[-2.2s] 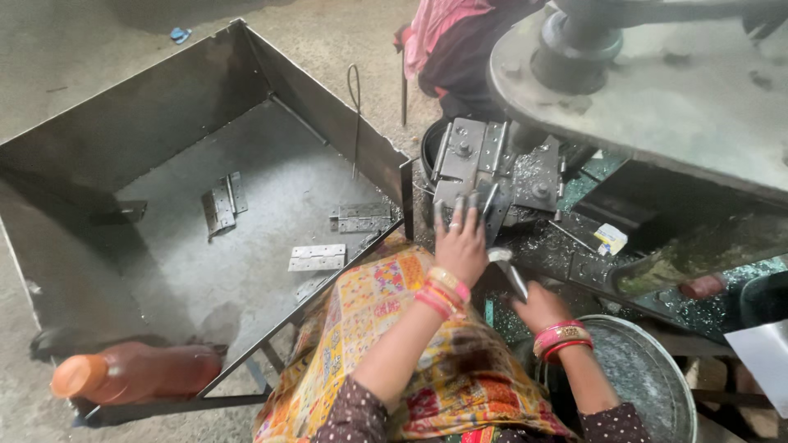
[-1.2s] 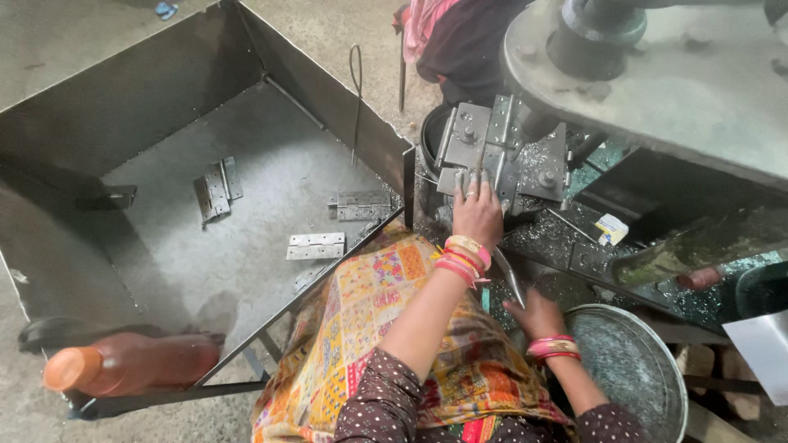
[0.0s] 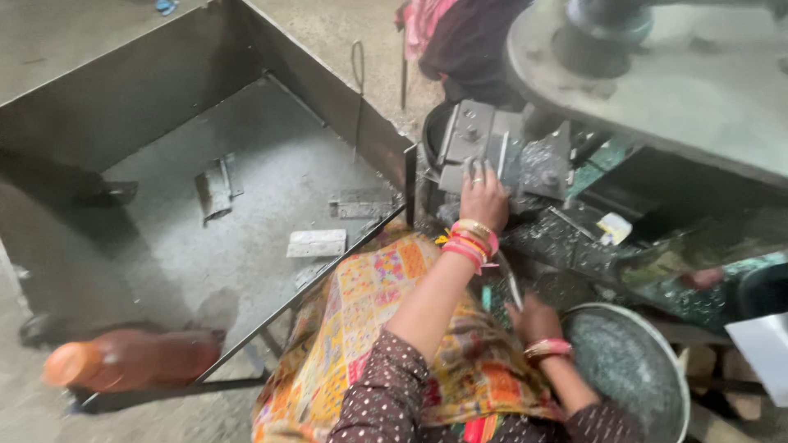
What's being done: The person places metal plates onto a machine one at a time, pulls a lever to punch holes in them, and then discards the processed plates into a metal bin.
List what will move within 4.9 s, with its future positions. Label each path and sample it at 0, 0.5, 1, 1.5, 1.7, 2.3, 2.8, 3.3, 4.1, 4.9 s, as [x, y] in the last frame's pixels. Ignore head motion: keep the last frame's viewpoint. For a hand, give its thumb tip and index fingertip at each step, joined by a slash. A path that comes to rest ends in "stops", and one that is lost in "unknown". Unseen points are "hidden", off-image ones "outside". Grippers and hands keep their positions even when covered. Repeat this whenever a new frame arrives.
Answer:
metal machine lever: [511, 282] [512, 280] [514, 283] [517, 267] [515, 263] [516, 261] [514, 263] [514, 262] [515, 262] [516, 254]
steel hinge plate: [501, 155] [507, 140] [508, 128] [508, 135] [508, 135] [506, 191] [510, 142] [488, 165] [505, 163] [500, 159]
left hand: [507, 192]/[489, 171] [503, 180]/[497, 167] [500, 162]/[499, 151] [507, 209]/[495, 194] [507, 202]/[489, 164] [491, 229]/[492, 208] [517, 172]/[518, 169] [478, 191]/[462, 168] [504, 200]/[496, 180] [494, 195]/[491, 181]
right hand: [505, 304]/[525, 301] [505, 304]/[520, 302] [505, 306]/[525, 308] [506, 289]/[530, 290] [505, 286]/[529, 288] [506, 281]/[528, 283] [505, 282]/[528, 283] [505, 285]/[529, 285] [506, 288]/[532, 285] [509, 279]/[533, 279]

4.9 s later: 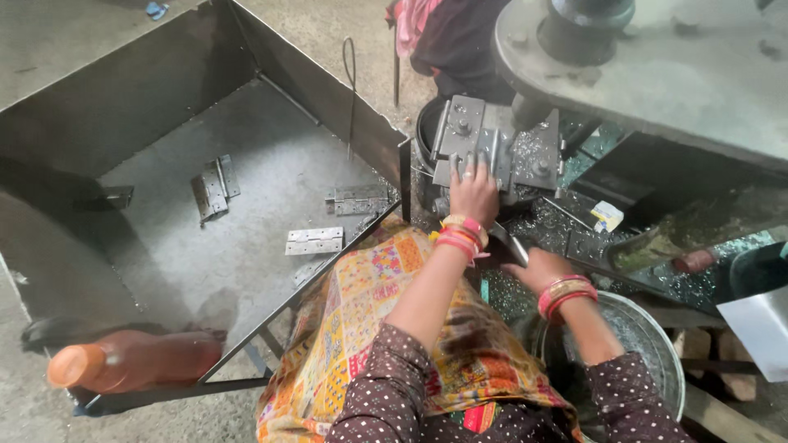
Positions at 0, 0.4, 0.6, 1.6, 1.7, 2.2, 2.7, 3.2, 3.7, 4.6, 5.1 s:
metal machine lever: [513, 246] [515, 262] [516, 251] [517, 250] [516, 253] [510, 250] [515, 257] [530, 252] [522, 259] [511, 259] [517, 249]
steel hinge plate: [495, 151] [498, 151] [499, 140] [502, 127] [502, 129] [497, 127] [496, 124] [496, 124] [496, 124] [504, 114] [505, 110]
steel hinge plate: [314, 240] [314, 240] [314, 240] [314, 240] [314, 240] [314, 240] [314, 240] [327, 227] [368, 182] [499, 165] [500, 156]
left hand: [490, 188]/[487, 175] [493, 185]/[492, 173] [494, 175]/[494, 163] [496, 166]/[493, 156] [497, 166]/[495, 155] [494, 167]/[490, 159] [464, 175]/[462, 161] [316, 234]/[324, 222] [349, 186]/[339, 168] [493, 193]/[489, 177] [493, 188]/[489, 169]
right hand: [507, 271]/[531, 271] [505, 285]/[531, 280] [507, 276]/[533, 273] [509, 280]/[535, 277] [510, 279]/[535, 277] [505, 282]/[531, 282] [504, 284]/[531, 284] [517, 273]/[533, 263] [515, 281]/[540, 285] [504, 285]/[526, 285] [511, 277]/[535, 278]

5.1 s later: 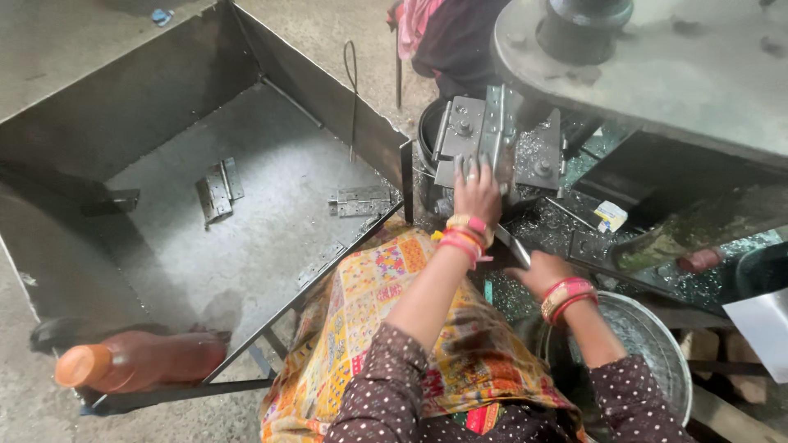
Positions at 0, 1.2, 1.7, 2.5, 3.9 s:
metal machine lever: [515, 246] [509, 267] [510, 243] [511, 244] [509, 261]
steel hinge plate: [495, 154] [499, 124] [499, 163] [472, 157] [498, 137]
left hand: [490, 186]/[486, 167] [492, 156]/[492, 145] [492, 205]/[494, 189] [484, 173]/[486, 152] [490, 187]/[488, 172]
right hand: [509, 275]/[533, 275] [504, 291]/[525, 293] [520, 251]/[542, 240] [525, 250]/[541, 241] [503, 290]/[521, 284]

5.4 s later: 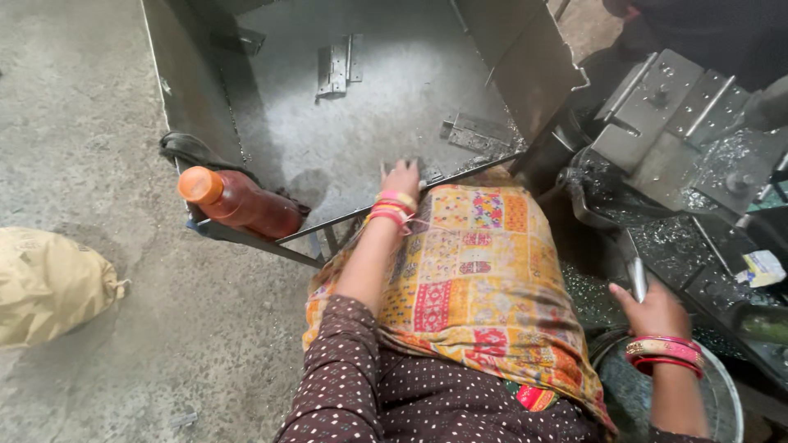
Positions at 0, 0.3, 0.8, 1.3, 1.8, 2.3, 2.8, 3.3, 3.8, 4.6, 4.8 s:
metal machine lever: [635, 271] [633, 269] [615, 266] [608, 265] [590, 276] [613, 263] [612, 264] [606, 265] [610, 264] [629, 269] [621, 266]
steel hinge plate: [416, 180] [422, 176] [508, 124] [661, 181] [664, 163] [671, 149] [674, 136] [675, 130] [680, 119] [650, 197] [666, 203]
left hand: [415, 178]/[417, 156] [406, 183]/[411, 176] [491, 135]/[488, 125] [635, 220]/[619, 185] [625, 197]/[630, 175] [640, 178]/[643, 150] [641, 176]/[642, 156] [637, 177]/[641, 160] [646, 157]/[649, 143] [617, 230]/[629, 211] [638, 215]/[642, 206]
right hand: [610, 286]/[637, 300] [611, 282]/[638, 297] [595, 283]/[620, 295] [588, 288]/[611, 297] [573, 298]/[595, 307] [594, 286]/[617, 293] [589, 287]/[611, 298] [586, 289]/[611, 299] [593, 287]/[618, 299] [645, 269]/[674, 269] [642, 267]/[670, 268]

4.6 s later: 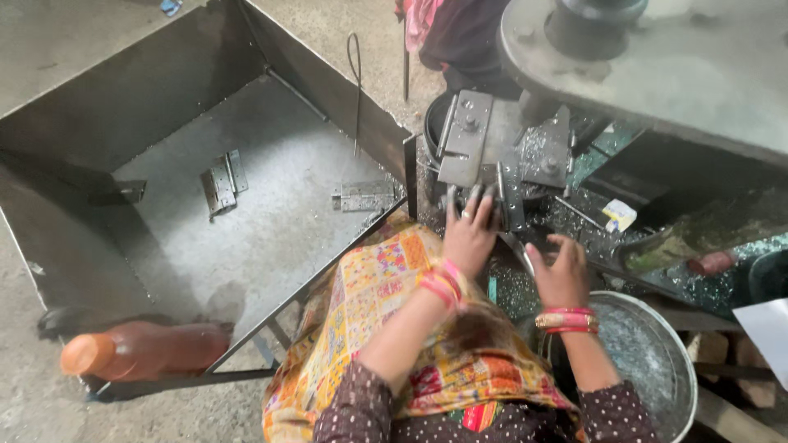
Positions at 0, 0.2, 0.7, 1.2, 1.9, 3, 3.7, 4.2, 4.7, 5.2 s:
metal machine lever: [521, 252] [514, 252] [514, 250] [508, 248] [514, 271] [515, 271] [528, 251] [528, 253] [521, 253] [515, 255]
steel hinge plate: [499, 192] [506, 194] [480, 153] [496, 160] [499, 147] [504, 120] stops
steel hinge plate: [367, 196] [367, 196] [367, 196] [367, 196] [367, 196] [367, 196] [373, 182] [363, 188] [378, 165] [484, 166]
left hand: [493, 225]/[495, 207] [497, 209]/[497, 201] [475, 176]/[461, 156] [496, 203]/[492, 183] [497, 182]/[489, 166] [499, 160]/[497, 152] [359, 181]/[363, 165] [350, 195]/[349, 191] [355, 177]/[356, 168] [487, 210]/[481, 178]
right hand: [530, 247]/[553, 239] [527, 247]/[549, 239] [528, 249]/[544, 243] [519, 260]/[534, 256] [507, 293]/[527, 286] [508, 295]/[529, 295] [518, 271]/[543, 273] [518, 272]/[542, 277] [514, 278]/[537, 282] [511, 277]/[533, 279]

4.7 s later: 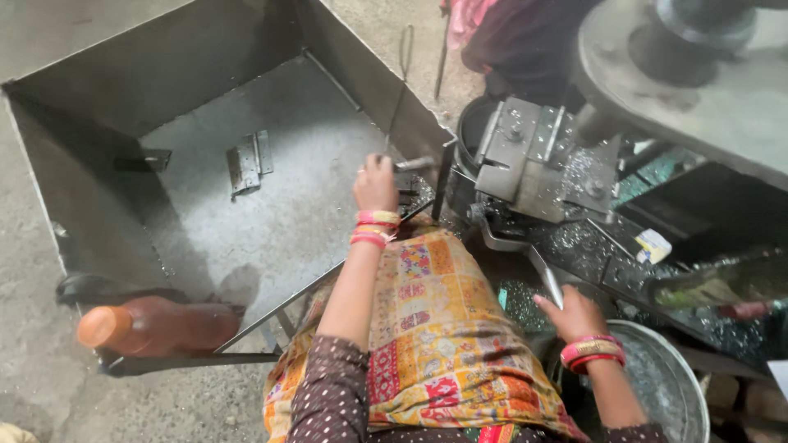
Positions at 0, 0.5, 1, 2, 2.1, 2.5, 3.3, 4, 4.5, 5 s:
metal machine lever: [545, 273] [538, 273] [539, 268] [533, 285] [540, 275] [532, 289] [541, 268] [541, 268] [536, 263] [530, 284]
steel hinge plate: [410, 166] [528, 183] [541, 181] [544, 162] [542, 163] [549, 151] [543, 166] [507, 186] [536, 183] [540, 182]
left hand: [384, 175]/[386, 166] [520, 227]/[518, 193] [533, 218]/[527, 196] [532, 199]/[527, 185] [532, 198]/[529, 183] [533, 190]/[532, 176] [529, 208]/[534, 185] [538, 189]/[544, 172] [536, 211]/[526, 181] [528, 209]/[527, 189]
right hand: [536, 298]/[558, 305] [531, 296]/[553, 300] [526, 294]/[554, 294] [525, 311]/[544, 313] [530, 301]/[554, 299] [521, 316]/[544, 312] [537, 281]/[559, 281] [554, 269]/[576, 264] [550, 271]/[567, 267] [518, 311]/[544, 304]

